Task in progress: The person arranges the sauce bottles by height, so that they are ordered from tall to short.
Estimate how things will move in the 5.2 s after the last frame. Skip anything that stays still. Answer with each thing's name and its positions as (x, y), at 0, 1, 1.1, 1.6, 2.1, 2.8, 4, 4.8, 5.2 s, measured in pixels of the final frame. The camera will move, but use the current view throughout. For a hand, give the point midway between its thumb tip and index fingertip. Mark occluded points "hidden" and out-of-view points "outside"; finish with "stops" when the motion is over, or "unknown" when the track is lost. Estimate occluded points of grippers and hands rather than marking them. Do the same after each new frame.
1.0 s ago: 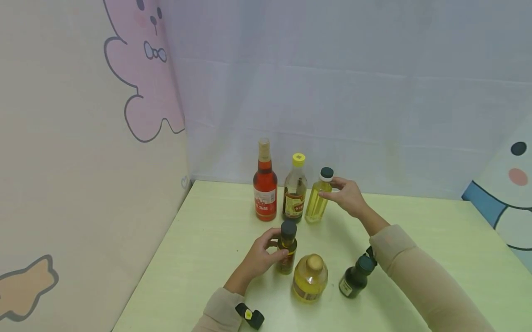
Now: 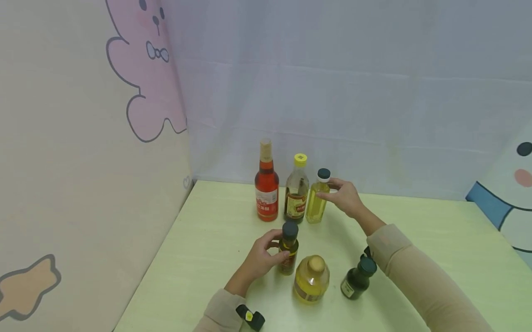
right hand: (317, 188) (318, 188) (318, 188) (325, 190) (334, 193) (343, 202) (362, 226) (367, 243) (370, 254)

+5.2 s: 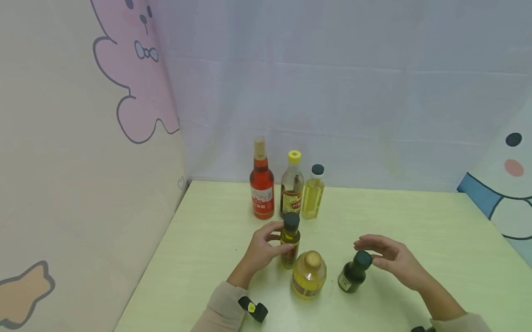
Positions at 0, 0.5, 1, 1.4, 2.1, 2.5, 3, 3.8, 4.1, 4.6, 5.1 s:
small olive bottle with red label and black cap: (289, 243) (294, 236) (302, 231) (305, 228) (311, 226) (317, 222) (324, 222) (326, 214) (329, 212) (332, 207) (334, 205)
left hand: (291, 234) (294, 228) (302, 223) (306, 220) (312, 219) (318, 217) (325, 215) (330, 208) (332, 206) (336, 202) (338, 199)
right hand: (365, 248) (361, 259) (359, 263) stops

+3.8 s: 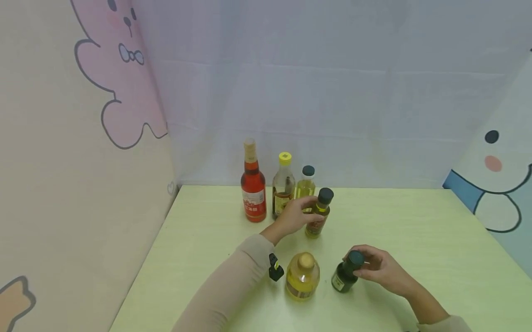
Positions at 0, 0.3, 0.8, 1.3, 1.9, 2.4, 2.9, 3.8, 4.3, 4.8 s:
small olive bottle with red label and black cap: (318, 215) (321, 212) (324, 208) (326, 206) (328, 203) stops
left hand: (322, 209) (324, 207) (328, 202) (329, 199) (330, 197) (331, 197) (329, 196) (324, 209) (317, 221) (309, 229)

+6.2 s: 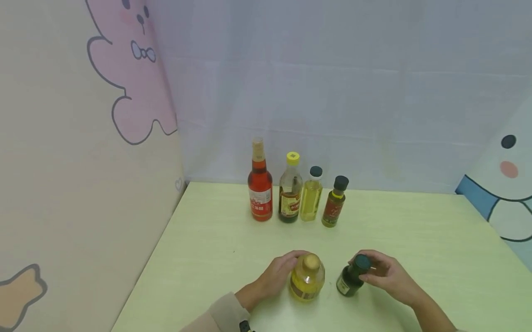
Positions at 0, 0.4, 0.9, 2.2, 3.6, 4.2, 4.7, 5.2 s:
round oil bottle with gold cap: (307, 278) (307, 277) (307, 277) (326, 256) (352, 238) (358, 233) (362, 228) (363, 223)
left hand: (302, 256) (311, 268) (310, 273) (329, 251) (356, 233) (362, 228) (365, 225) (365, 220)

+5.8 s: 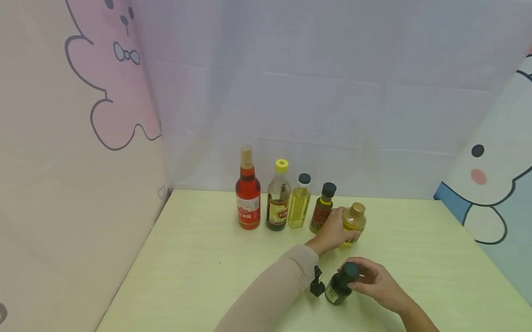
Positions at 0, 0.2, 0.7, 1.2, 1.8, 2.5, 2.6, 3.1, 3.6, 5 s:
short dark green bottle: (341, 284) (341, 284) (342, 284) (345, 285) (350, 283) (361, 268) (362, 265) (369, 253) (374, 239) (376, 225)
left hand: (353, 221) (353, 220) (352, 216) (352, 217) (350, 216) (349, 218) (349, 220) (347, 226) (349, 229) (328, 239)
right hand: (346, 274) (346, 274) (347, 275) (350, 273) (356, 272) (368, 255) (369, 252) (377, 238) (381, 225) (381, 214)

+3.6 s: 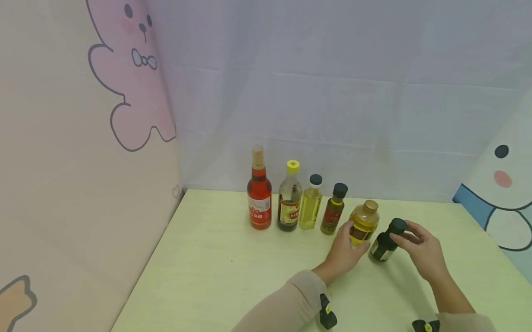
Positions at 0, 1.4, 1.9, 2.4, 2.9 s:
short dark green bottle: (387, 242) (390, 228) stops
left hand: (361, 231) (339, 241) (318, 248) (307, 255) (304, 255)
right hand: (394, 227) (395, 216) (396, 215) (399, 217) (399, 221)

